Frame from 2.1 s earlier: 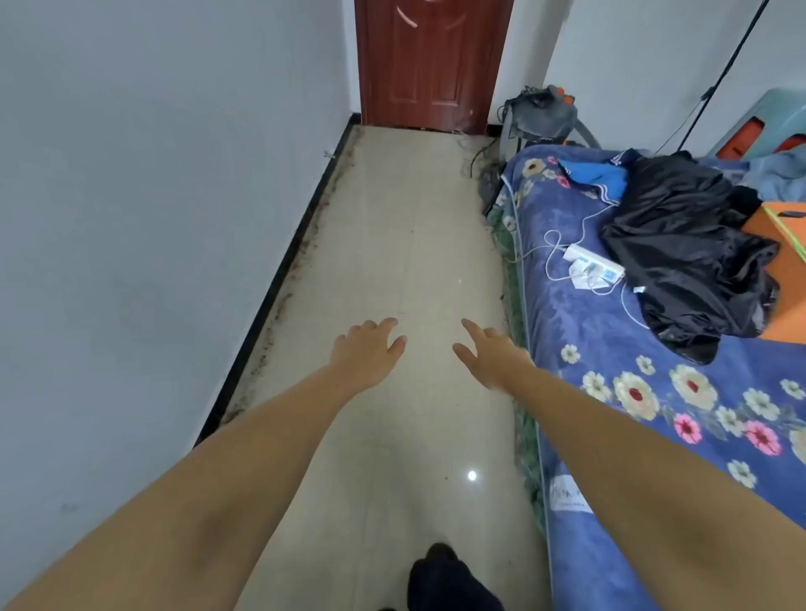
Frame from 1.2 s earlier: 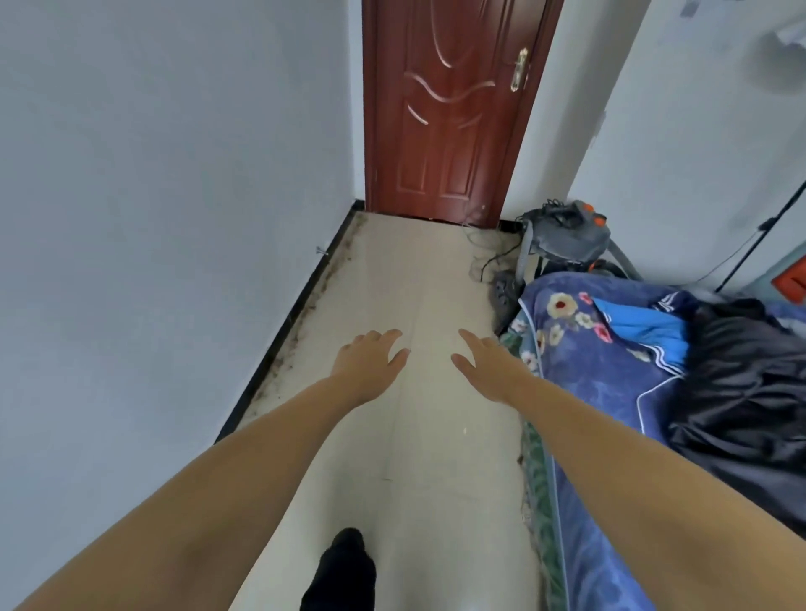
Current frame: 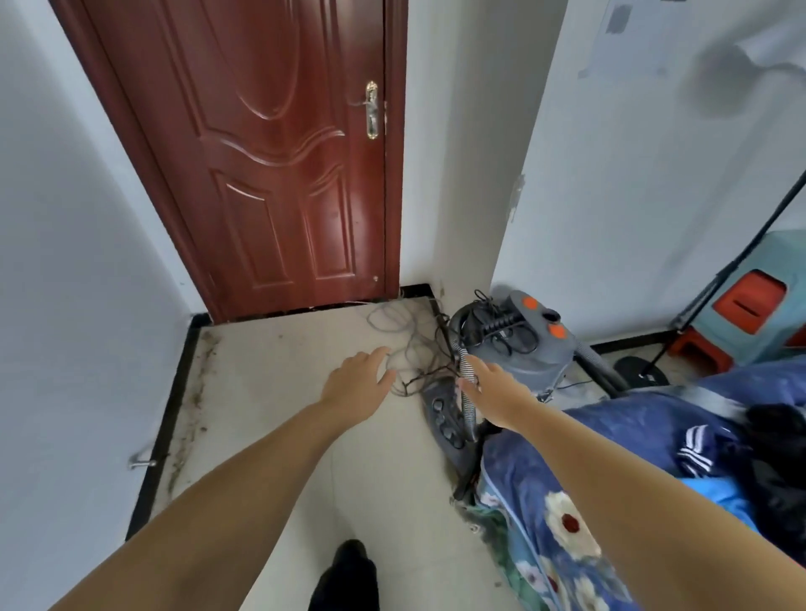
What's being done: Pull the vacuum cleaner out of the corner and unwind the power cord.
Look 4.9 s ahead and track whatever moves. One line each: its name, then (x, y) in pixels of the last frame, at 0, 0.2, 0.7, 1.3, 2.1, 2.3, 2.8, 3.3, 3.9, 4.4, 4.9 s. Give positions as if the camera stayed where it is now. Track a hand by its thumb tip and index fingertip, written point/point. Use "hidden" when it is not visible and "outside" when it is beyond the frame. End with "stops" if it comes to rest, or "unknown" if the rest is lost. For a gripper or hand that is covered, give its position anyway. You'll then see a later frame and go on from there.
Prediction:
grey canister vacuum cleaner: (514, 346) (514, 346) (514, 346) (515, 345) (481, 353) (468, 355) (421, 370) (377, 407) (347, 498) outside outside
left hand: (392, 365)/(388, 346) (412, 313)/(413, 301) (477, 279)/(479, 276) (489, 323)/(498, 318) (444, 342)/(460, 325) (428, 349)/(447, 330) (377, 376)/(391, 354) (334, 435)/(340, 403) (313, 540)/(303, 502) outside outside
right hand: (459, 377)/(465, 354) (475, 332)/(484, 318) (512, 302)/(522, 306) (518, 327)/(507, 338) (482, 336)/(469, 346) (470, 340)/(456, 349) (419, 356)/(408, 371) (376, 398)/(373, 417) (346, 499)/(350, 522) outside outside

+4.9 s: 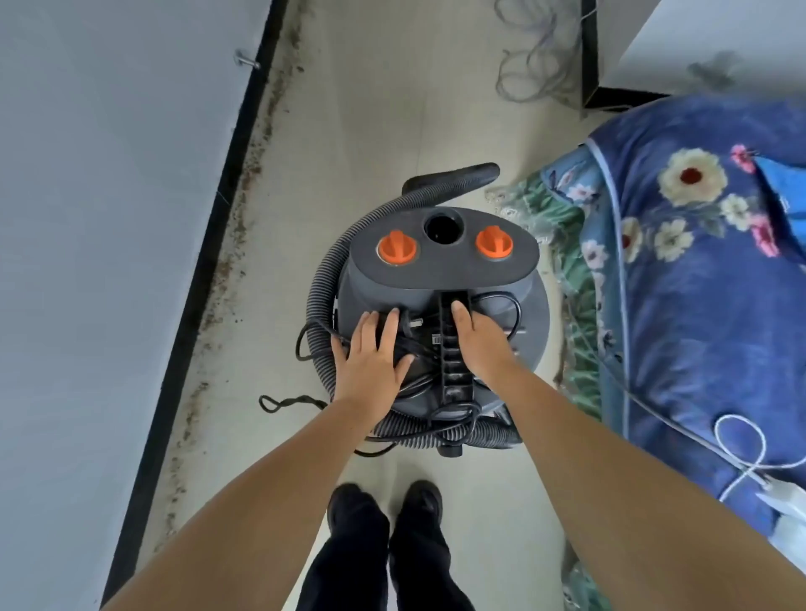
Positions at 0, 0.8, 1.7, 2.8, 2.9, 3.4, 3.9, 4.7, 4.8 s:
grey canister vacuum cleaner: (443, 302) (480, 481) (459, 522) stops
black power cord with plug: (418, 353) (418, 353) (411, 584) (429, 587) (435, 585) (446, 597) (436, 596) outside outside
left hand: (407, 347)/(389, 302) (440, 601)/(421, 527) outside outside outside/(416, 610) outside outside outside outside
right hand: (456, 299)/(452, 326) (498, 552)/(486, 576) outside outside outside outside outside outside outside

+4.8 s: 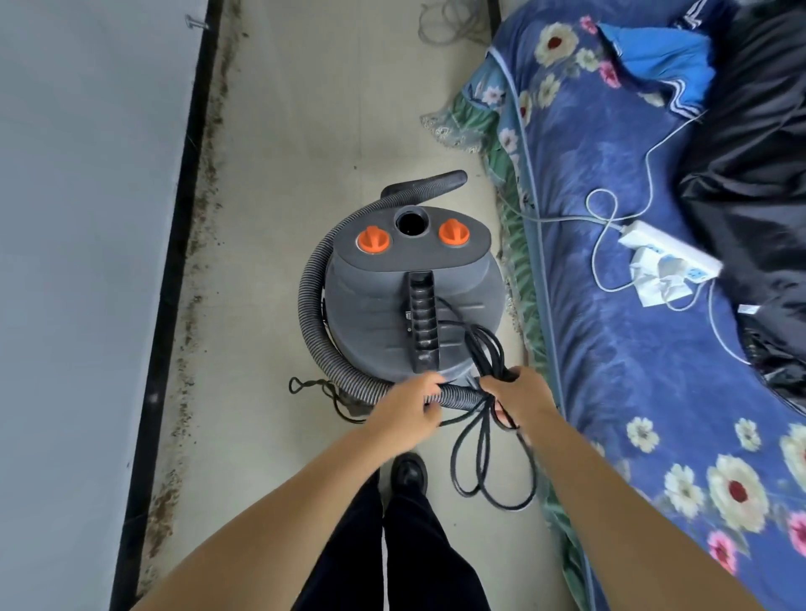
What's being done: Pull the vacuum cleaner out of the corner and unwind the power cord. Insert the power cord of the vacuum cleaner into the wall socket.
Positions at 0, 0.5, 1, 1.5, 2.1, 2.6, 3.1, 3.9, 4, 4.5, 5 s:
black power cord with plug: (489, 397) (522, 415) (608, 562) outside hidden hidden hidden outside outside outside outside
left hand: (436, 400)/(445, 372) (464, 443)/(440, 478) outside unknown
right hand: (482, 381)/(495, 390) (560, 426)/(560, 422) (683, 597)/(699, 607) outside unknown

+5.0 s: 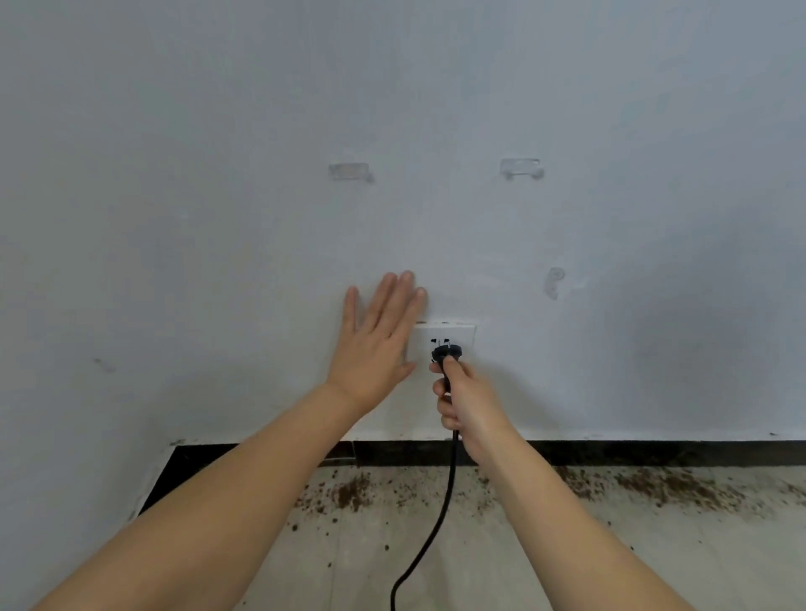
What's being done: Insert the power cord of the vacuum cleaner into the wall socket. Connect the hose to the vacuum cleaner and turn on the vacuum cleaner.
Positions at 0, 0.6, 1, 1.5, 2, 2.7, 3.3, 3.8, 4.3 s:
black power cord with plug: (451, 472) (442, 461) (429, 453) (438, 471) outside stops
left hand: (404, 365)/(413, 285) (396, 357)/(417, 282) (395, 353)/(418, 285) (375, 349)/(415, 283) (374, 364)/(412, 293) unknown
right hand: (446, 358)/(427, 369) (443, 350)/(426, 362) (439, 341)/(425, 355) (442, 344)/(426, 358) (446, 352)/(437, 380) unknown

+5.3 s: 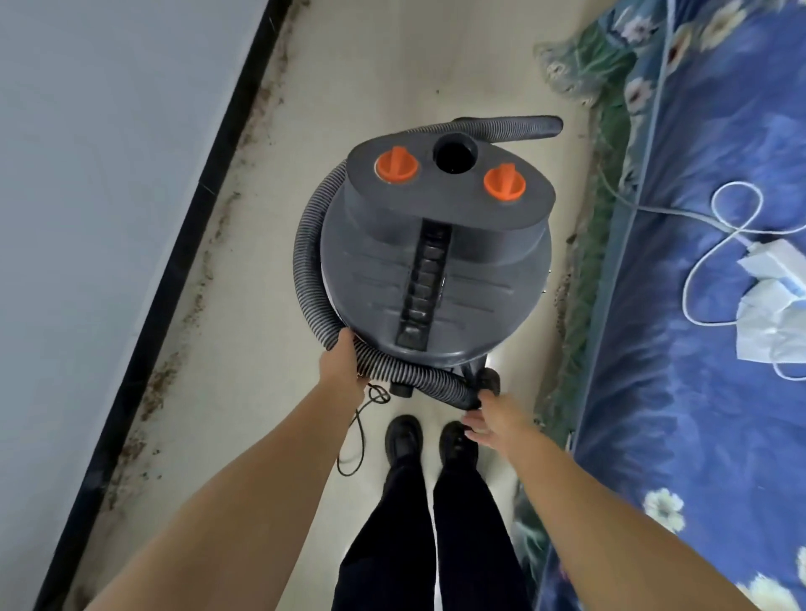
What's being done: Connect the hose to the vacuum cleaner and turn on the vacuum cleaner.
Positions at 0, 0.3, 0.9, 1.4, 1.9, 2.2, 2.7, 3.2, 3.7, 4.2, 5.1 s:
grey canister vacuum cleaner: (438, 252) (438, 252) (438, 252) (438, 252) (438, 252) (438, 252) (438, 252) (438, 252) (438, 252) (438, 252) (397, 285)
ribbed vacuum hose with black and orange handle: (310, 277) (307, 274) (256, 126) outside hidden hidden hidden hidden (576, 140) (168, 513) (311, 465)
left hand: (357, 333)/(361, 341) (356, 330)/(359, 341) (286, 185)/(277, 178) unknown
right hand: (472, 397)/(468, 403) (466, 378)/(453, 386) (627, 317)/(579, 322) unknown

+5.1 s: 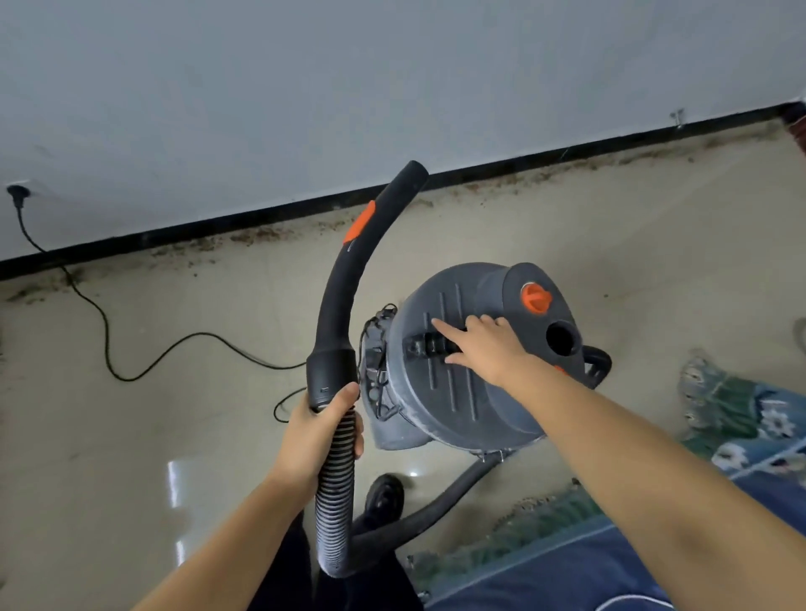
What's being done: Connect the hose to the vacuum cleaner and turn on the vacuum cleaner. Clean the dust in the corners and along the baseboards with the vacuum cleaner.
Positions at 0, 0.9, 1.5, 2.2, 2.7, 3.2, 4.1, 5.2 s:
grey canister vacuum cleaner: (472, 359) (421, 300) (478, 294) (478, 294) (478, 294) (478, 294) (478, 294) hidden
ribbed vacuum hose with black and orange handle: (332, 378) (293, 351) (373, 344) (371, 347) (371, 344) (366, 314) outside outside
left hand: (359, 383)/(351, 405) (323, 360)/(306, 377) (400, 356)/(385, 366) (399, 361)/(384, 368) (400, 355)/(384, 364) (410, 336)/(373, 321) outside outside
right hand: (444, 351)/(434, 312) (425, 256)/(432, 234) (486, 320)/(487, 350) (475, 323)/(477, 351) (478, 319)/(489, 338) (337, 199)/(380, 205) unknown

